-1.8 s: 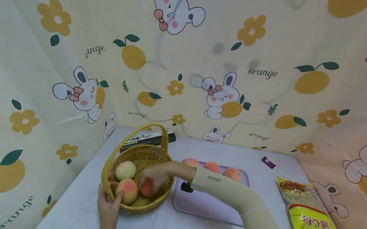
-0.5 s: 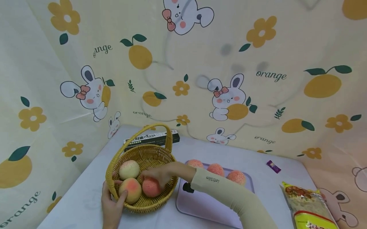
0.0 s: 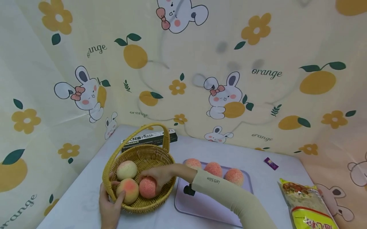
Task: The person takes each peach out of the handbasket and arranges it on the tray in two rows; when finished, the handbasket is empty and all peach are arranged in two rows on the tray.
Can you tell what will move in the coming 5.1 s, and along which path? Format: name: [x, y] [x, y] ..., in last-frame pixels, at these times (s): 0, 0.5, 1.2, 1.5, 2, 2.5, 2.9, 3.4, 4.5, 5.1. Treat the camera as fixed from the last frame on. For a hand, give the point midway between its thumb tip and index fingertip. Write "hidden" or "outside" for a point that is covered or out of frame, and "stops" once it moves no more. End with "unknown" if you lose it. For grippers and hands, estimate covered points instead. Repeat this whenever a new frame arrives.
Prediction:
pink speckled peach: [148, 187] [147, 181] [175, 173] [187, 177] [195, 185] [196, 191] [195, 194] stops
right hand: [151, 188] [149, 180] [175, 172] [187, 174] [197, 182] [198, 188] [197, 190] stops

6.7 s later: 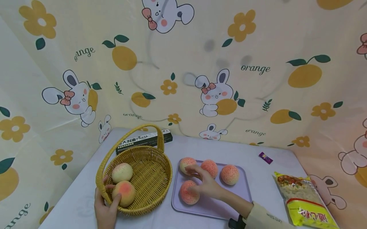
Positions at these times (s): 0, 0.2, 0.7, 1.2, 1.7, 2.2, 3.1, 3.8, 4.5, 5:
pale peach with pink speckles: [122, 173] [122, 173] [122, 173] [122, 173] [122, 173] [122, 173] [126, 173] [129, 170] [130, 172] [126, 172]
right hand: [190, 177] [184, 174] [162, 164] [140, 154] [124, 154] [121, 162] [124, 172] [129, 167] [129, 172] [126, 171]

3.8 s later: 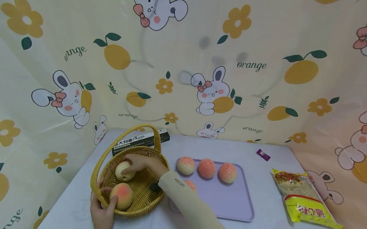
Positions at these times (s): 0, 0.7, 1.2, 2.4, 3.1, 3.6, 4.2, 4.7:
pale peach with pink speckles: [125, 171] [126, 174] [122, 174] [130, 164] [160, 167] [186, 173] [207, 186] [210, 192]
right hand: [126, 169] [125, 173] [122, 172] [129, 161] [159, 163] [186, 170] [206, 182] [211, 188]

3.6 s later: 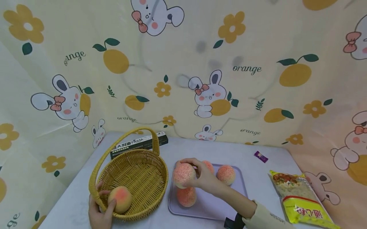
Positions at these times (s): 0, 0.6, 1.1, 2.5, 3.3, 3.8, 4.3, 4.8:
pale peach with pink speckles: [184, 175] [205, 187] [209, 193] [210, 198] stops
right hand: [184, 172] [204, 183] [209, 190] [210, 196] [208, 184] [173, 176] [133, 179] [119, 189]

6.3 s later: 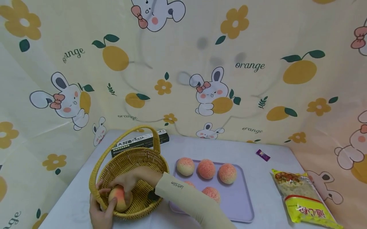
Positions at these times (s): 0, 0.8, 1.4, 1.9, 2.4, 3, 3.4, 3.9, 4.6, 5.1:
yellow peach with red blush: [120, 198] [124, 177] [147, 164] [169, 167] [198, 169] [220, 178] [235, 190] [235, 198] [234, 201] [234, 201]
right hand: [120, 198] [124, 178] [147, 162] [169, 165] [198, 167] [221, 174] [235, 184] [236, 191] [236, 195] [235, 196]

